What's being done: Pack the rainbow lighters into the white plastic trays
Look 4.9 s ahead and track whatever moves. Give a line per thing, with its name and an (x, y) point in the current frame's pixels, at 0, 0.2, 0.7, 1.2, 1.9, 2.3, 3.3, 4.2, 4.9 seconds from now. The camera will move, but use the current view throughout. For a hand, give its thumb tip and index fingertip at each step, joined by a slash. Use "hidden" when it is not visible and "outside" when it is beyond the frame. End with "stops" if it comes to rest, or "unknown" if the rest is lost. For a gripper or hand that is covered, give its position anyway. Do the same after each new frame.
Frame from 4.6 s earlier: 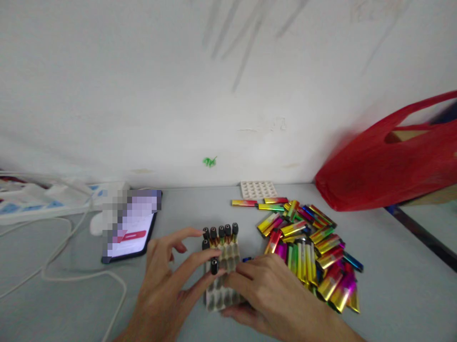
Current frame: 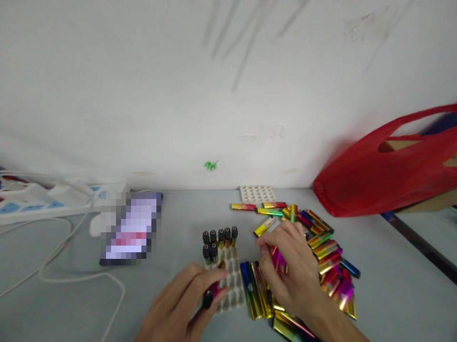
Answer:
pink-gold lighter: (211, 294) (214, 277) (220, 272) (220, 255) stops
gold metallic lighter: (264, 227) (264, 227) (264, 227) (263, 228) (247, 240) (250, 243) (267, 240) (273, 243) (261, 245)
left hand: (219, 294)/(225, 279) (220, 284)/(220, 267) (223, 275)/(228, 263) (224, 263)/(221, 253) (221, 262)/(200, 226) (217, 261)/(208, 224) (219, 258)/(212, 231) stops
right hand: (266, 246)/(259, 253) (266, 244)/(258, 250) (272, 239)/(264, 242) (266, 230)/(269, 221) (252, 243)/(252, 230) (253, 247)/(254, 244) (266, 220)/(250, 232) (271, 227)/(280, 263) (264, 228)/(254, 253)

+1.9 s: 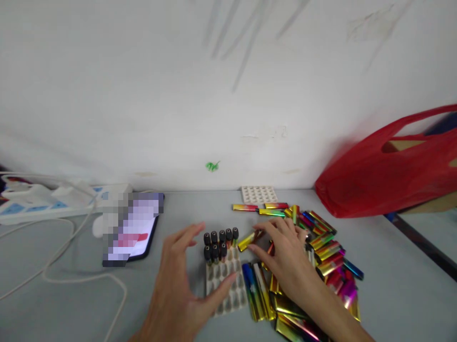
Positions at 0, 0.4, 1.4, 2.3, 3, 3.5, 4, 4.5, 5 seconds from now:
gold metallic lighter: (249, 240) (252, 243) (270, 241) (276, 244) (264, 246) (240, 255) (235, 253) (230, 251) (230, 250)
left hand: (223, 263)/(202, 227) (219, 262)/(210, 225) (221, 259)/(214, 232) (222, 259)/(210, 230) (222, 259)/(212, 230) stops
right hand: (254, 244)/(254, 231) (255, 248)/(256, 244) (269, 221)/(253, 233) (273, 228)/(282, 264) (267, 229)/(257, 254) (243, 261)/(232, 256) (242, 262)/(233, 247) (255, 240)/(250, 215) (253, 240)/(245, 215)

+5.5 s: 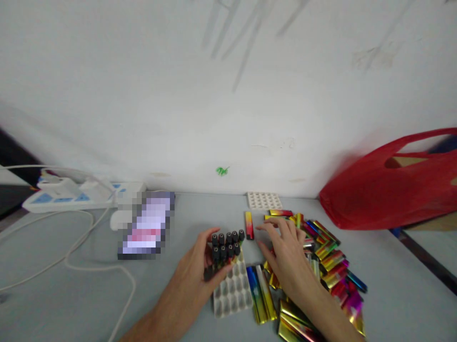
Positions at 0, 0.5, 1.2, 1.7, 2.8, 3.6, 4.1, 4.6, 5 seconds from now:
white plastic tray: (231, 286) (231, 286) (230, 286) (230, 285) (231, 285) (231, 286) (231, 285) (229, 281) (227, 275)
rainbow lighter with black cap: (223, 255) (222, 254) (221, 253) (221, 254) (222, 254) (222, 254) (223, 255) (217, 254) (211, 255)
pink-gold lighter: (230, 254) (229, 253) (228, 253) (229, 253) (229, 253) (229, 253) (230, 253) (224, 251) (217, 250)
gold metallic lighter: (236, 252) (236, 251) (235, 252) (235, 251) (236, 252) (235, 252) (237, 252) (230, 247) (223, 243)
red-gold lighter: (249, 225) (252, 229) (259, 237) (282, 244) hidden (247, 252) (243, 250) (236, 244) (228, 238)
blue-gold lighter: (256, 294) (256, 294) (256, 294) (256, 294) (256, 294) (256, 294) (256, 294) (255, 280) (255, 276)
left hand: (228, 261)/(221, 233) (227, 260)/(220, 233) (228, 260)/(220, 233) (228, 259)/(220, 232) (228, 260)/(220, 232) (228, 260)/(221, 232) (228, 260)/(221, 233) (224, 257)/(213, 231) (217, 253)/(204, 228)
right hand: (264, 239)/(256, 230) (266, 246)/(247, 232) (258, 239)/(256, 238) (283, 230)/(281, 262) unknown

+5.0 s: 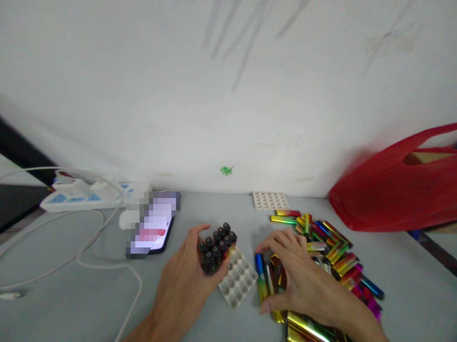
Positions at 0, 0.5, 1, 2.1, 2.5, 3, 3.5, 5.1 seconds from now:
white plastic tray: (233, 276) (234, 271) (237, 269) (240, 267) (242, 273) (240, 274) (239, 273) (238, 269)
rainbow lighter with black cap: (216, 256) (215, 260) (220, 266) (225, 267) (226, 273) (227, 273) (227, 272) (224, 270)
pink-gold lighter: (223, 250) (221, 252) (223, 256) (227, 257) stops
gold metallic lighter: (228, 243) (225, 244) (225, 248) (227, 249) (227, 253) stops
red-gold lighter: (233, 238) (229, 238) (227, 240) (228, 241) (227, 246) stops
blue-gold lighter: (261, 278) (265, 260) (276, 251) (284, 247) (254, 254) (247, 256) (239, 246) (235, 247)
silver-gold lighter: (271, 290) (271, 290) (271, 290) (271, 290) (271, 290) (271, 290) hidden (269, 309)
left hand: (223, 254)/(209, 228) (228, 278)/(213, 217) (223, 287)/(222, 224) (228, 286)/(224, 226) (231, 294)/(228, 230) (232, 297)/(231, 229) (232, 295)/(230, 227) (228, 292)/(229, 229)
right hand: (256, 321)/(257, 260) (258, 268)/(259, 247) (276, 236)/(265, 261) (284, 230)/(277, 258) (259, 255)/(245, 250) (254, 263)/(238, 255) (244, 251)/(233, 252) (286, 331)/(264, 312)

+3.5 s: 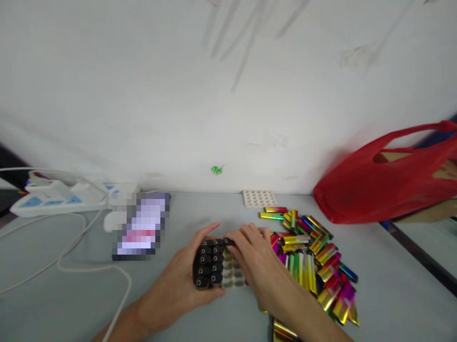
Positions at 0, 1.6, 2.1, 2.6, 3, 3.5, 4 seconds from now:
silver-gold lighter: hidden (256, 298) (254, 282) (251, 259) (248, 234) (253, 248) (259, 247)
right hand: (233, 248)/(223, 249) (273, 320)/(252, 304) unknown

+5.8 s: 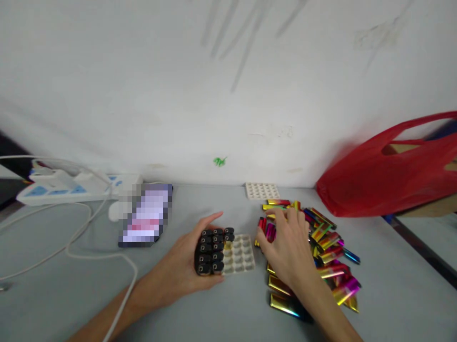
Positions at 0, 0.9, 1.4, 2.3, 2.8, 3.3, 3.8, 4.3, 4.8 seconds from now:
red-gold lighter: (260, 230) (260, 231) (271, 234) (269, 233) (265, 234) (236, 245) (230, 248) stops
magenta-gold lighter: (270, 231) (270, 231) (270, 231) (270, 231) (270, 231) (270, 231) (270, 231) (272, 226) (252, 233)
right hand: (262, 226)/(265, 217) (252, 227)/(252, 226) (262, 212)/(250, 219) (265, 218)/(271, 249) (264, 218)/(260, 245) (232, 252)/(231, 250) (233, 255)/(228, 242) (270, 222)/(277, 226) (257, 226)/(254, 229)

